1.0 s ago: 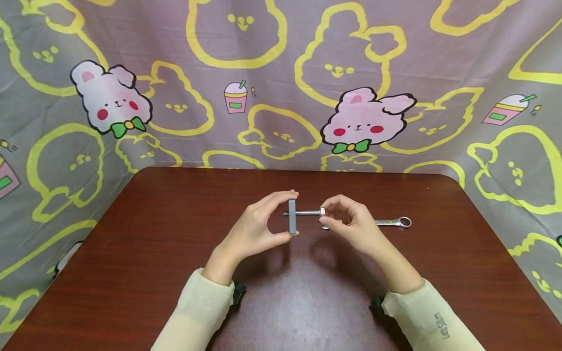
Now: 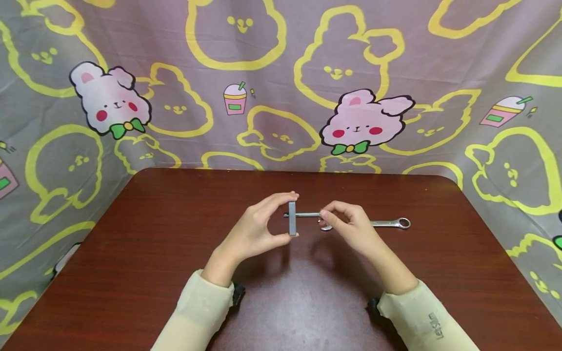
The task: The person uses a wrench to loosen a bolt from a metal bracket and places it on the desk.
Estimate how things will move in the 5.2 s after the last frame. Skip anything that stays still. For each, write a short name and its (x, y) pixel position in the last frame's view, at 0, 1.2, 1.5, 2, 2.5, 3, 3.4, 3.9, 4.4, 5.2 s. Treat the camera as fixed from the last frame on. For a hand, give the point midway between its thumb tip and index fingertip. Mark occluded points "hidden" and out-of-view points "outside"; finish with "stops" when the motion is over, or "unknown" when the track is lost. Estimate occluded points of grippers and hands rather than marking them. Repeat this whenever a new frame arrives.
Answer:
gray metal bracket: (292, 218) (290, 218) (290, 217) (289, 219) (286, 228) stops
silver hex bolt: (306, 214) (305, 214) (304, 214) (304, 216) (301, 225) (300, 222) stops
right hand: (321, 216) (321, 215) (319, 215) (318, 219) (317, 227) (315, 225) (314, 228) (317, 227) (315, 224) (316, 221)

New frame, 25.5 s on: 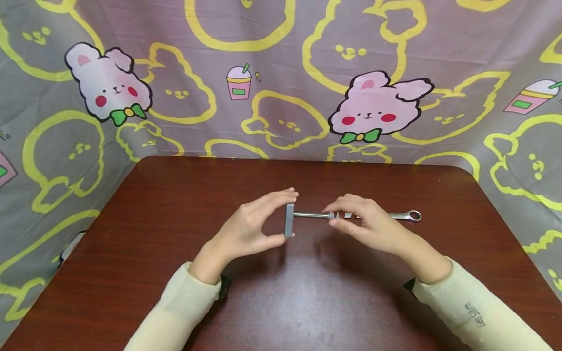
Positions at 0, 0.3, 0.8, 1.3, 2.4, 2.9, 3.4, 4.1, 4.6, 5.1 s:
right hand: (327, 220) (328, 223) (326, 217) (324, 215) (323, 214) stops

